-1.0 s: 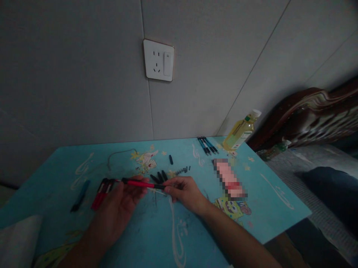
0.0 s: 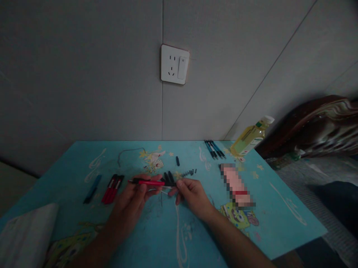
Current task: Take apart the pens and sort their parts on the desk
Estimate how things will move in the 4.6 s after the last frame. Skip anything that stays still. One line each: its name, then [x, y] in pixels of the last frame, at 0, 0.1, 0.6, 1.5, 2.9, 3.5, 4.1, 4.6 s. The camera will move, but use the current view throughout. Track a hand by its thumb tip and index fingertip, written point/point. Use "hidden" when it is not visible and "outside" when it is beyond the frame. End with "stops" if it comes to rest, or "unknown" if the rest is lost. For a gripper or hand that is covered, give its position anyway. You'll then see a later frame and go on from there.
red and black pen: [153, 183] [154, 184] [156, 183] [148, 189] [150, 190] [151, 191] [157, 215] [155, 214]
right hand: [179, 181]/[172, 193] [182, 179]/[173, 198] [177, 188]/[171, 202] [168, 203]/[162, 219] [161, 218]/[157, 224] [159, 221]/[157, 230] [172, 190]/[168, 199] [171, 193]/[168, 203]

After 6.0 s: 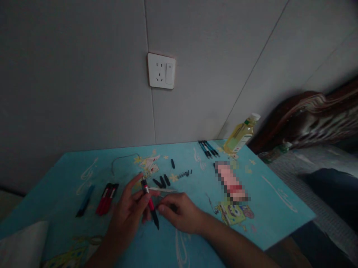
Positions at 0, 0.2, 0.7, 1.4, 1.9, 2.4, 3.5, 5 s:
red and black pen: [150, 203] [152, 199] [215, 142] [215, 148] stops
red pen barrel with black clip: [111, 198] [111, 198] [111, 198] [111, 198] [116, 193] [120, 188] [130, 187] [150, 183]
left hand: [150, 194]/[142, 176] [152, 193]/[139, 175] [149, 195]/[152, 191] [154, 197]/[160, 196] [122, 187]/[125, 183] [118, 192]/[120, 190] [130, 185]/[130, 175] [136, 185]/[135, 183]
right hand: [162, 210]/[159, 216] [159, 217]/[156, 213] [218, 150]/[217, 151] [219, 151]/[218, 149] [173, 195]/[167, 192] [169, 200]/[168, 203] [173, 194]/[166, 192] [169, 185]/[167, 179]

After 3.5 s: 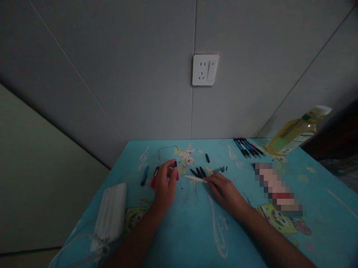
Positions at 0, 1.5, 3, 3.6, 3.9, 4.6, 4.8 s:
red pen barrel with black clip: [176, 170] [191, 170] [201, 174] [187, 177] [176, 170] [180, 176] [183, 179]
left hand: [176, 169]/[175, 162] [181, 170]/[179, 168] [193, 181]/[190, 179] [195, 182]/[198, 182] [181, 169]/[181, 164] [184, 173]/[183, 169] [186, 174]/[187, 181]
right hand: [210, 184]/[203, 181] [208, 175]/[205, 170] [214, 171]/[211, 168] [205, 181]/[202, 170] [204, 184]/[202, 185] stops

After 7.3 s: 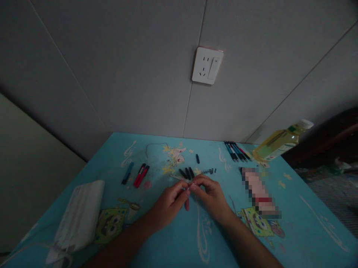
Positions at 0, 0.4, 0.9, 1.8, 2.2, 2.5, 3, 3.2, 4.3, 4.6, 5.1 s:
red pen barrel with black clip: [181, 192] [178, 189] [179, 190] [183, 194] [183, 192] [183, 192] [182, 189] [180, 189] [178, 186] [176, 187] [174, 187]
white pen refill: [190, 185] [186, 180] [186, 183] hidden hidden hidden [189, 181] [188, 181] [184, 181] stops
left hand: [190, 191]/[192, 194] [185, 185]/[186, 194] [187, 186]/[190, 191] [191, 194]/[189, 201] [190, 192]/[193, 197] [190, 192]/[194, 196] [187, 190]/[190, 183] [186, 188]/[189, 188] [186, 186]/[187, 185] [185, 184]/[187, 188] [183, 183]/[184, 189]
right hand: [194, 185]/[192, 187] [218, 169]/[218, 166] [208, 173]/[206, 173] [192, 190]/[190, 189] [193, 188]/[192, 188] [193, 188]/[192, 189] [212, 171]/[209, 167] [214, 172]/[210, 168] [197, 180]/[195, 174] [196, 178]/[195, 174] [204, 177]/[202, 173]

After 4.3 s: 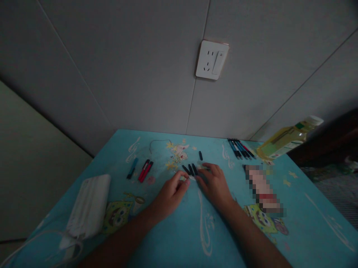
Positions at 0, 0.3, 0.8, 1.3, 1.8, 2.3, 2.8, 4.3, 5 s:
red pen barrel with black clip: [181, 182] [179, 183] [178, 183] [181, 185] [183, 188] [184, 184] [181, 184] [187, 171] [172, 173]
black pen grip section: [195, 169] [196, 169] [199, 171] [195, 177] [194, 182] [193, 181] [193, 183] [203, 173] [179, 190]
left hand: [189, 182]/[190, 181] [189, 181]/[190, 184] [187, 179]/[187, 185] [189, 184]/[190, 187] [192, 190]/[192, 187] [186, 186]/[191, 183] [184, 186]/[187, 182] [178, 170]/[181, 168] [167, 163]/[166, 159]
right hand: [200, 177]/[198, 171] [199, 175]/[198, 171] [207, 174]/[205, 170] [204, 178]/[200, 173] [200, 182]/[198, 178] [200, 184]/[198, 181] [197, 188]/[194, 178] [208, 172]/[206, 182] [213, 169]/[210, 166]

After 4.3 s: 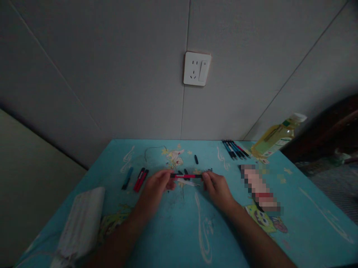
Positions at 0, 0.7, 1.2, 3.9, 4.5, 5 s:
red pen barrel with black clip: [182, 176] [167, 179] [170, 169] [174, 174] [172, 175] [170, 180]
black pen grip section: [197, 176] [174, 197] [185, 172] [193, 179] [188, 181] [188, 186]
small dark pen tip: hidden hidden [216, 171] [200, 181] [194, 184] [195, 188]
left hand: [172, 176]/[176, 174] [161, 170]/[160, 166] [161, 169]/[161, 165] [164, 174]/[164, 168] [165, 172]/[165, 170] [163, 175]/[162, 175]
right hand: [203, 176]/[202, 185] [208, 172]/[205, 169] [209, 170]/[207, 169] [200, 180]/[196, 190] [193, 187]/[191, 184] [194, 184]/[190, 199]

